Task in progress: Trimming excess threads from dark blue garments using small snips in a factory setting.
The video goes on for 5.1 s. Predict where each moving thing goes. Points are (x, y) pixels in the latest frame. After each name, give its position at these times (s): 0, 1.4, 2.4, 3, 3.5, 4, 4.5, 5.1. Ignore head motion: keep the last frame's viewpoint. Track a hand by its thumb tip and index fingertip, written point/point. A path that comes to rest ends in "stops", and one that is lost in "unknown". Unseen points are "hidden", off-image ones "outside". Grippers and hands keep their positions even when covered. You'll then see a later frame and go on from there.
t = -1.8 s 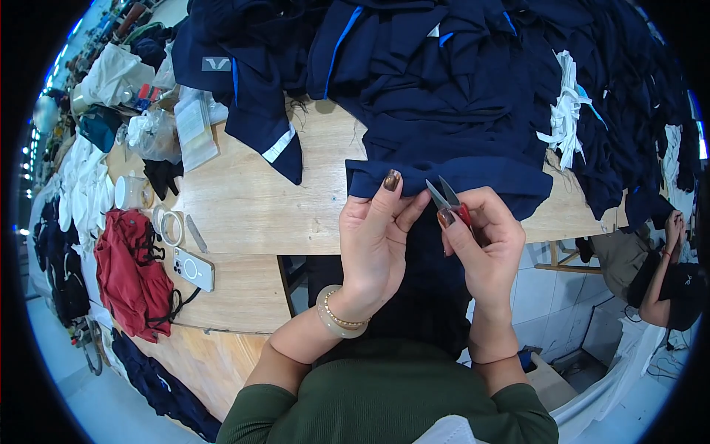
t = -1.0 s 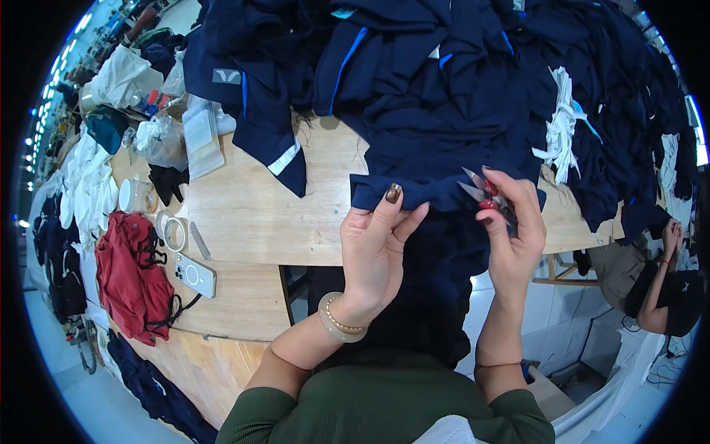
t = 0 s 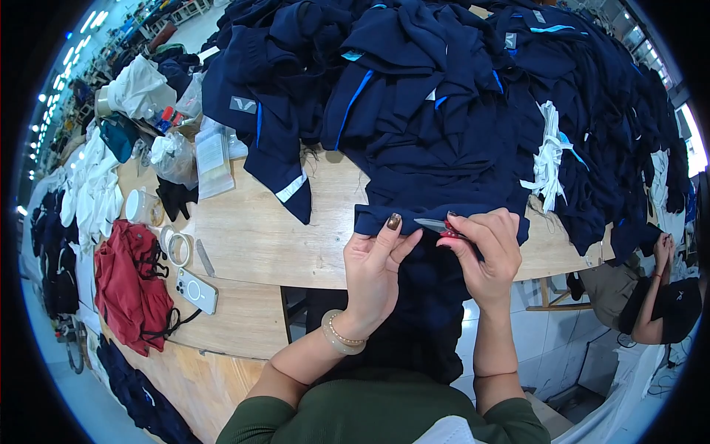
red-handled thread snips: (446, 230) (471, 216) (462, 218) (449, 218) (442, 218) (442, 217) (451, 213) (491, 203)
navy shorts with blue stripes: (435, 235) (426, 245) (423, 245) (424, 245) (423, 246) (423, 246) (426, 246) (432, 242)
left hand: (390, 223)/(401, 219) (388, 200)/(404, 200) (383, 199)/(405, 193) (387, 204)/(414, 199) (385, 204)/(412, 201) (386, 204)/(412, 200) (389, 203)/(412, 203) (393, 201)/(409, 195)
right hand: (442, 241)/(457, 216) (444, 209)/(440, 185) (451, 223)/(462, 216) (434, 224)/(449, 214) (431, 228)/(451, 211) (430, 226)/(447, 213) (442, 224)/(457, 205) (492, 198)/(493, 186)

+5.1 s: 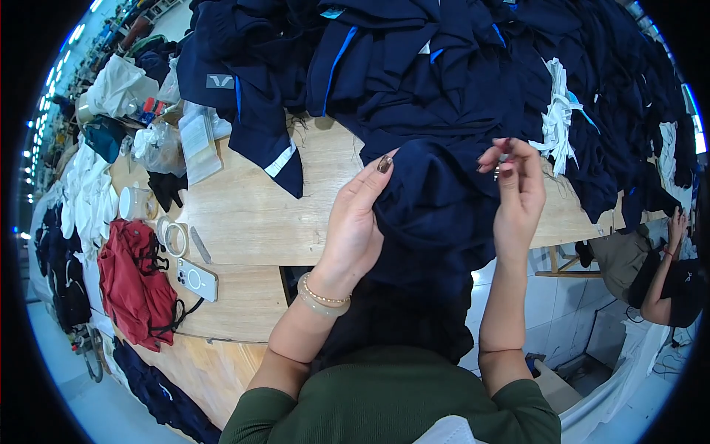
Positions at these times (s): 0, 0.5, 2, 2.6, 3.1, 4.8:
red-handled thread snips: (500, 165) (538, 218) (559, 211) hidden (608, 104) (487, 215)
navy shorts with blue stripes: (435, 211) (424, 214) (424, 205) (486, 213) (384, 124) (400, 165)
left hand: (387, 166)/(406, 159) (335, 147)/(334, 143) (311, 181)/(298, 164) (52, 196)/(47, 198) (201, 45)/(183, 14) (228, 249)/(233, 236)
right hand: (501, 160)/(501, 146) (519, 212)/(533, 208) (549, 201)/(545, 194) unknown

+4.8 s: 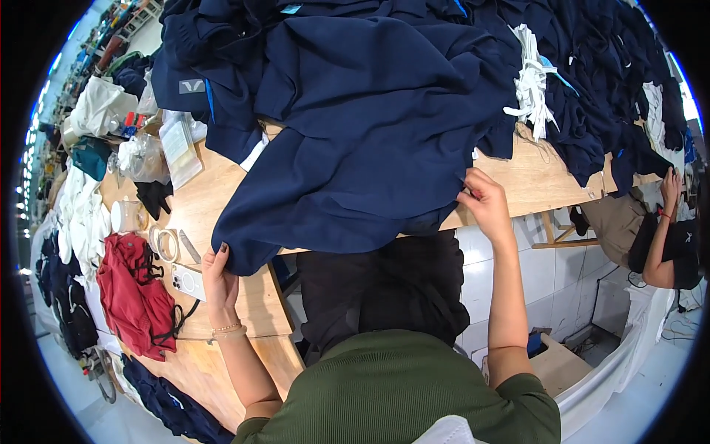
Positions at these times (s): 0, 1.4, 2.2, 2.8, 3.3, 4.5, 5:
red-handled thread snips: (467, 186) (596, 175) (531, 145) (496, 148) (492, 161) (469, 182) (486, 205)
navy shorts with blue stripes: (372, 144) (381, 157) (395, 155) (383, 153) (372, 163) (371, 161) (378, 173)
left hand: (215, 247)/(220, 234) (168, 222)/(139, 194) (280, 159)/(278, 143) (447, 177)/(453, 175) (420, 153)/(424, 159) (423, 157)/(425, 162) (388, 155)/(397, 132)
right hand: (464, 195)/(469, 183) (567, 167)/(567, 154) (504, 136)/(505, 134) (478, 148)/(478, 146) (493, 164)/(491, 161) (470, 182)/(483, 187) (464, 200)/(480, 212)

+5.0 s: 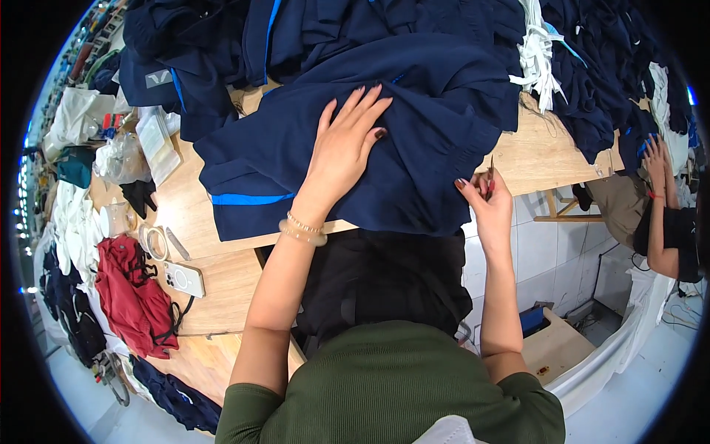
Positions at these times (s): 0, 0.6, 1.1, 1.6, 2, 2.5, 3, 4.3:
red-handled thread snips: (488, 182) (494, 142) (515, 158) (414, 165) (383, 165) (394, 147) (402, 207) (406, 153)
navy shorts with blue stripes: (366, 150) (361, 150) (358, 151) (349, 146) (348, 143) (345, 147) (352, 143) (342, 136)
left hand: (376, 130)/(386, 103) (347, 170)/(339, 165) (353, 186)/(356, 185) (342, 174)/(349, 175) (346, 173)/(350, 173) (294, 163)/(298, 160) (219, 193)/(206, 194) (225, 170)/(220, 137)
right hand: (465, 177)/(482, 190) (474, 138)/(482, 141) (497, 157)/(506, 159) (424, 169)/(427, 151) (391, 174)/(396, 153) (396, 166)/(403, 144) (384, 213)/(397, 188) (394, 149)/(389, 144)

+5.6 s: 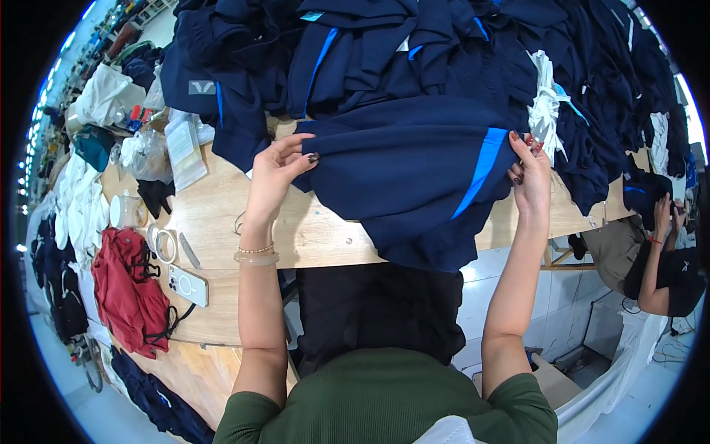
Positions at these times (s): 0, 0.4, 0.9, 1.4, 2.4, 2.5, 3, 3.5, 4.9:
red-handled thread snips: (534, 144) (529, 162) (533, 167) (533, 170) (439, 198) (436, 190) (428, 193) (422, 191) (472, 153)
navy shorts with blue stripes: (416, 178) (409, 183) (408, 182) (408, 182) (397, 174) (395, 174) (389, 174) (390, 173) (411, 177)
left hand: (311, 153)/(313, 138) (303, 174)/(306, 170) (330, 183)/(339, 176) (329, 174)/(333, 177) (342, 189)/(349, 189) (342, 191)/(347, 188) (345, 202)/(354, 186) (346, 204)/(357, 186) (380, 178)/(380, 159)
right hand: (513, 136)/(516, 139) (510, 171)/(508, 167) (511, 172)/(510, 169) (512, 176)/(511, 173) (417, 206)/(434, 181) (419, 202)/(437, 179) (419, 204)/(439, 193) (407, 205)/(431, 190) (436, 147)/(430, 150)

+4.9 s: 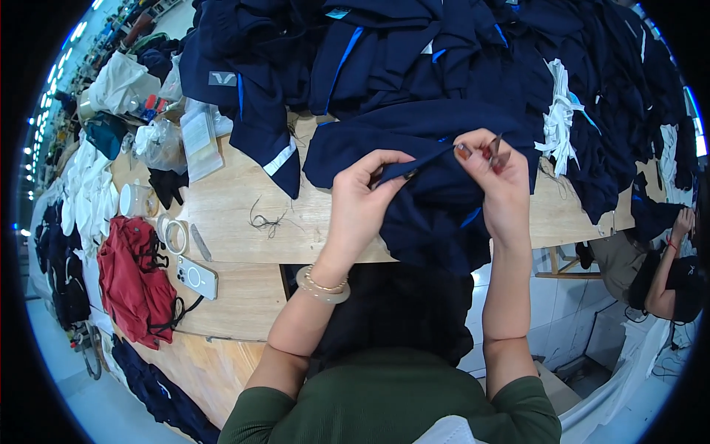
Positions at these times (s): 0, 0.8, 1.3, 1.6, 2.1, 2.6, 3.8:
red-handled thread snips: (495, 157) (453, 170) (445, 167) (449, 167) (441, 167) (458, 157) (428, 169)
navy shorts with blue stripes: (433, 178) (421, 176) (421, 176) (419, 176) (419, 177) (421, 175) (413, 180)
left hand: (403, 177)/(404, 158) (366, 160)/(403, 144) (374, 168)/(408, 151) (369, 168)/(404, 148) (374, 167)/(406, 149) (368, 159)/(404, 142) (348, 168)/(357, 153)
right hand: (461, 149)/(455, 151) (439, 182)/(460, 161) (428, 178)/(450, 156) (433, 178)/(454, 153) (428, 178)/(450, 155) (434, 173)/(454, 146) (418, 180)/(435, 165)

